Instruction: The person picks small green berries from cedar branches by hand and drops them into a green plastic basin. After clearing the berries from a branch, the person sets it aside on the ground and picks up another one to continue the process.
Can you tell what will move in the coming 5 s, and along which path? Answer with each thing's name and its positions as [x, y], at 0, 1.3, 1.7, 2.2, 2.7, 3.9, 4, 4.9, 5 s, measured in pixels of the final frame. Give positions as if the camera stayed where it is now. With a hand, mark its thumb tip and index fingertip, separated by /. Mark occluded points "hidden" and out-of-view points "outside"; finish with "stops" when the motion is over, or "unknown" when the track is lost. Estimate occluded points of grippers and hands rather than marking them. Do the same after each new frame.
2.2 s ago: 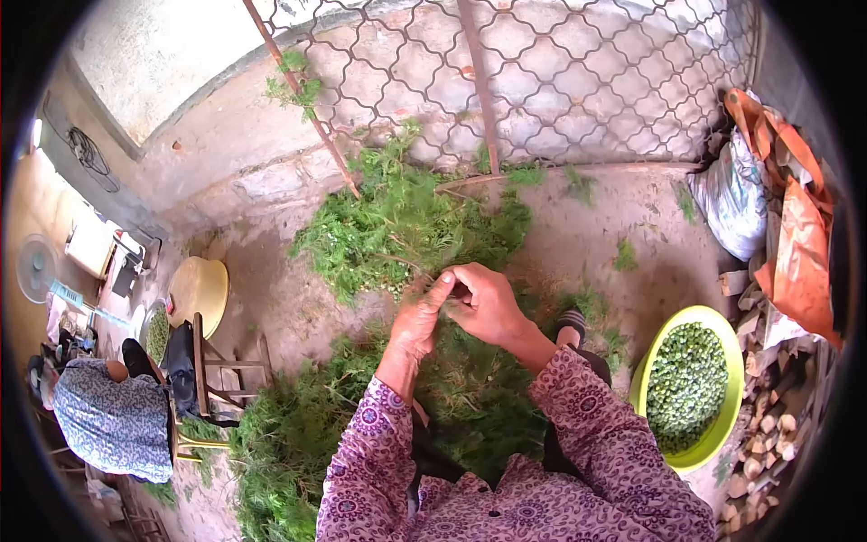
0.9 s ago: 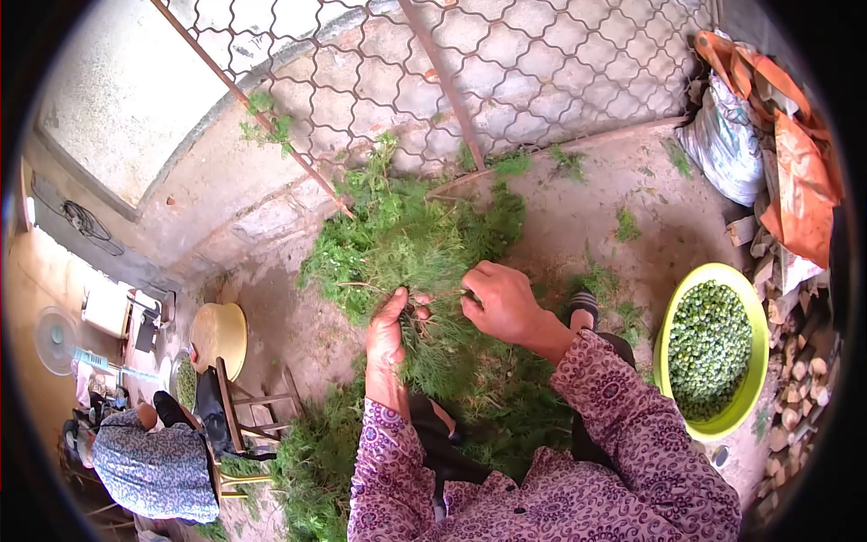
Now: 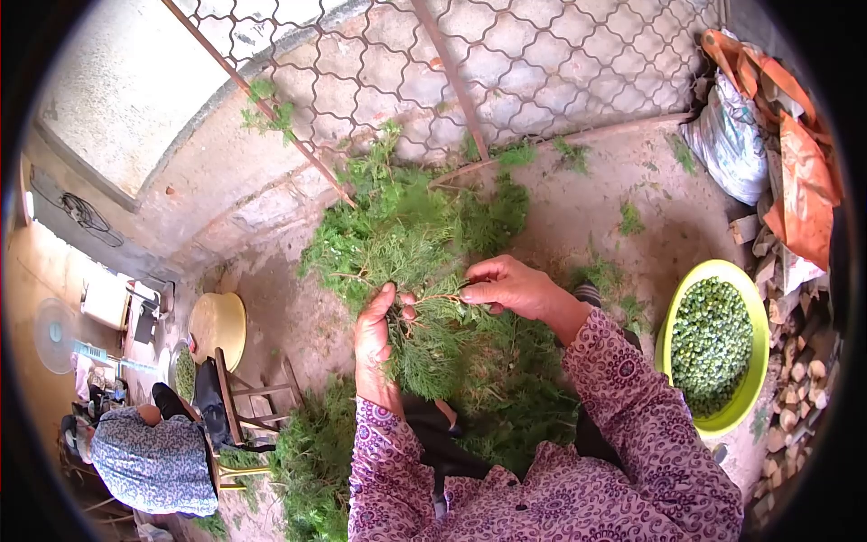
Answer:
cedar branch with forked brown stem: [417, 301] [403, 304] [413, 303] [391, 306] [404, 307] [385, 303] [383, 305] [441, 306] [443, 307]
left hand: [387, 286]/[392, 286] [366, 285]/[373, 288] [380, 278]/[389, 281] [346, 285]/[352, 289] [367, 281]/[373, 285] [337, 285]/[347, 287] [345, 287]/[353, 287] [400, 283]/[414, 276] [410, 284]/[424, 280]
right hand: [465, 295]/[464, 300] [456, 292]/[447, 291] [459, 291]/[456, 287] [484, 294]/[479, 291] [471, 291]/[461, 291] [529, 291]/[524, 283] [580, 270]/[577, 257] [539, 365]/[542, 334] [470, 394]/[463, 365]

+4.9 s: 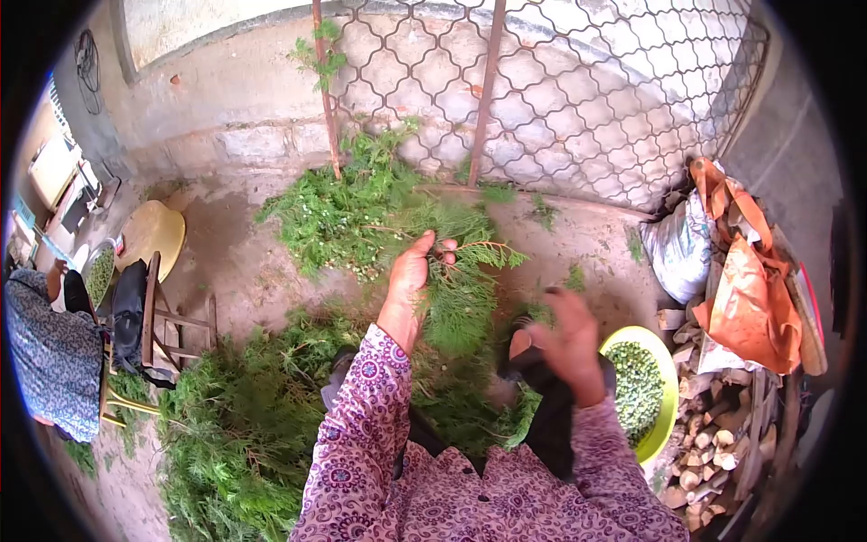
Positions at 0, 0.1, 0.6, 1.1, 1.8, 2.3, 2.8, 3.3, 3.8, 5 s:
cedar branch with forked brown stem: [454, 264] [456, 265] [450, 282] [441, 293] [435, 301] [426, 303] [425, 303] [421, 301] [408, 291] [405, 294]
left hand: [428, 232]/[437, 233] [438, 235]/[447, 238] [443, 249]/[451, 253] [436, 271]/[434, 265] [427, 273]/[407, 268] [422, 278]/[397, 274] [426, 278]/[412, 271] [430, 282]/[427, 261] [417, 281]/[420, 263] [400, 265]/[402, 254]
right hand: [536, 325]/[547, 298] [478, 336]/[485, 305] [487, 298]/[485, 295] [483, 297]/[480, 286] [463, 348]/[457, 321] [445, 356]/[436, 325] [443, 339]/[435, 328] [449, 338]/[441, 333] [450, 341]/[442, 334] [446, 358]/[446, 357]

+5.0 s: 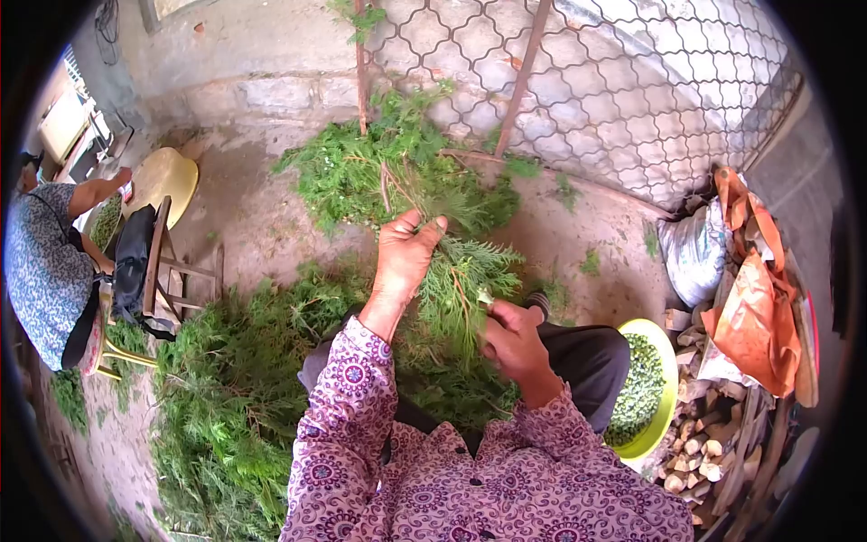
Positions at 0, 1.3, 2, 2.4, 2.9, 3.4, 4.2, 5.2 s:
cedar branch with forked brown stem: [444, 251] [453, 249] [443, 242] [446, 245] [452, 246] [430, 254] [458, 321] [341, 401]
left hand: [443, 219]/[445, 208] [456, 234]/[459, 220] [433, 221]/[436, 216] [434, 221]/[436, 217] [440, 227]/[443, 224] [402, 218]/[411, 214] [442, 271]/[461, 283] [317, 392]/[324, 380]
right hand: [480, 323]/[480, 322] [499, 294]/[496, 297] [477, 333]/[459, 334] [470, 303]/[463, 292] [462, 308]/[463, 311] [550, 329]/[543, 318] [660, 343]/[662, 334] [542, 344]/[541, 335]

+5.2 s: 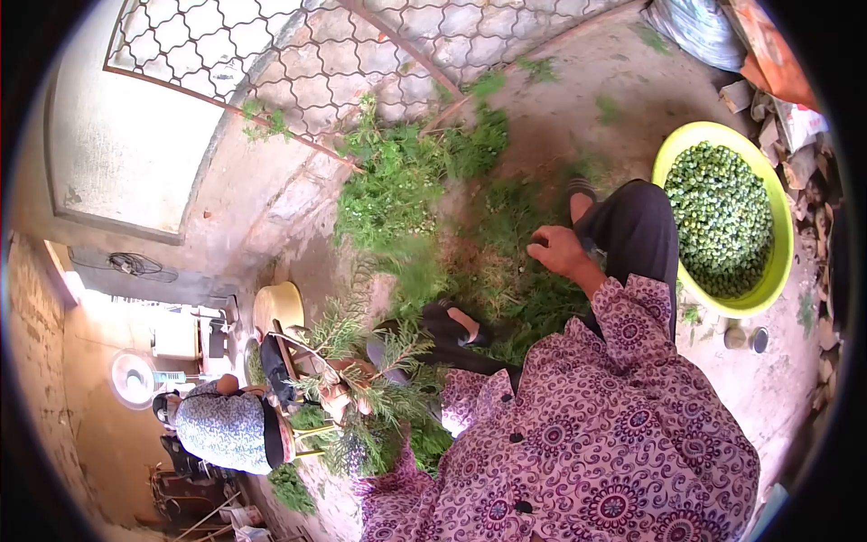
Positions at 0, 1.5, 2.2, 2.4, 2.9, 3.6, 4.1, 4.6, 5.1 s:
small cluster of green berries: hidden hidden hidden hidden hidden hidden [478, 288] [427, 303] [428, 308]
left hand: [327, 379]/[343, 371] [420, 292]/[413, 278] [418, 294]/[411, 275] [447, 300]/[447, 280] [440, 304]/[445, 285] [429, 295]/[435, 275] [426, 296]/[431, 277] [408, 294]/[414, 277] [397, 291]/[402, 281]
right hand: [531, 249]/[536, 238] [531, 271]/[541, 271] [519, 273]/[518, 264] [516, 275]/[520, 264] [512, 271]/[515, 271] [472, 282]/[473, 272] [471, 281]/[471, 280] [425, 308]/[423, 305] [429, 323]/[431, 325]

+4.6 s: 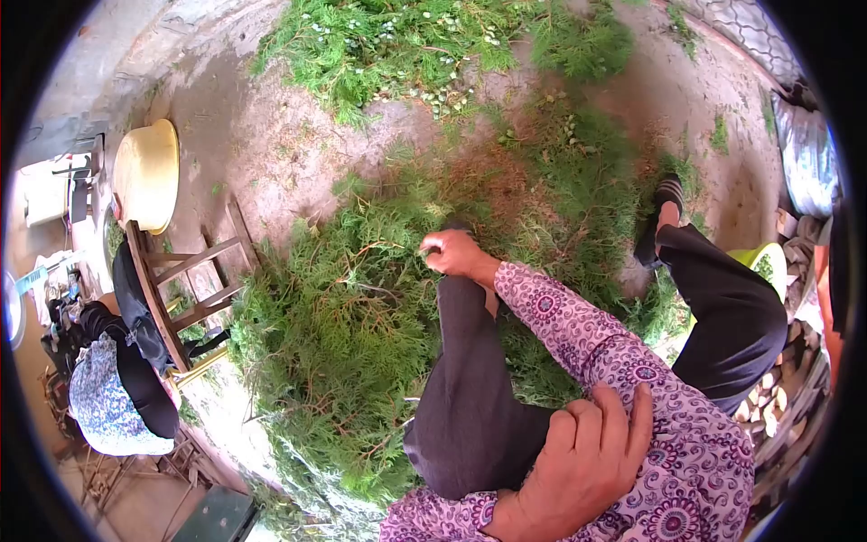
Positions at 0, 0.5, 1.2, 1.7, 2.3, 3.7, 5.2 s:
small cluster of green berries: [431, 249] [429, 256] [426, 263] [456, 257] hidden hidden [693, 366]
left hand: [621, 435]/[635, 389] [604, 427]/[608, 390] [609, 423]/[616, 389] [612, 421]/[631, 382] [572, 414]/[583, 365] [580, 401]/[573, 401] [688, 372]/[697, 356]
right hand: [428, 259]/[421, 248] [416, 273]/[415, 274] [424, 262]/[429, 265] [461, 266]/[458, 259] [418, 266]/[420, 266] [468, 326]/[458, 305] [736, 321]/[702, 336]

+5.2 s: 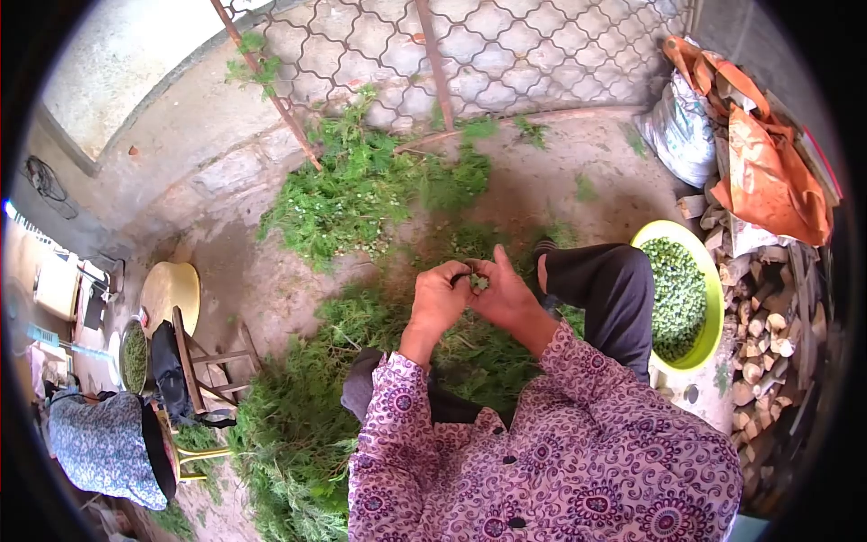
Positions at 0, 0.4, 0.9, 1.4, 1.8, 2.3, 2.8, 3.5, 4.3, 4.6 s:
feathery cedar branch with berries: [471, 244] [471, 244] [471, 244] [471, 244] [471, 244] [471, 244] [471, 244] [479, 264] [475, 261] [475, 229]
small cluster of green berries: [478, 282] [481, 283] [486, 287] [539, 269] hidden hidden hidden hidden hidden hidden
left hand: [465, 280]/[470, 273] [472, 280]/[474, 275] [479, 286]/[471, 289] [451, 285]/[451, 287] [348, 270]/[339, 269] [350, 226]/[359, 226] [330, 219]/[344, 220] [346, 214]/[359, 215] [399, 208]/[405, 212] [450, 240]/[442, 239]
right hand: [493, 248]/[469, 264] [488, 274]/[486, 274] [491, 275]/[491, 275] [546, 257]/[545, 259] [692, 266]/[700, 252] [517, 271]/[514, 259] [476, 307]/[480, 298] [505, 303]/[505, 302] [507, 290]/[507, 289] [517, 291]/[510, 291]

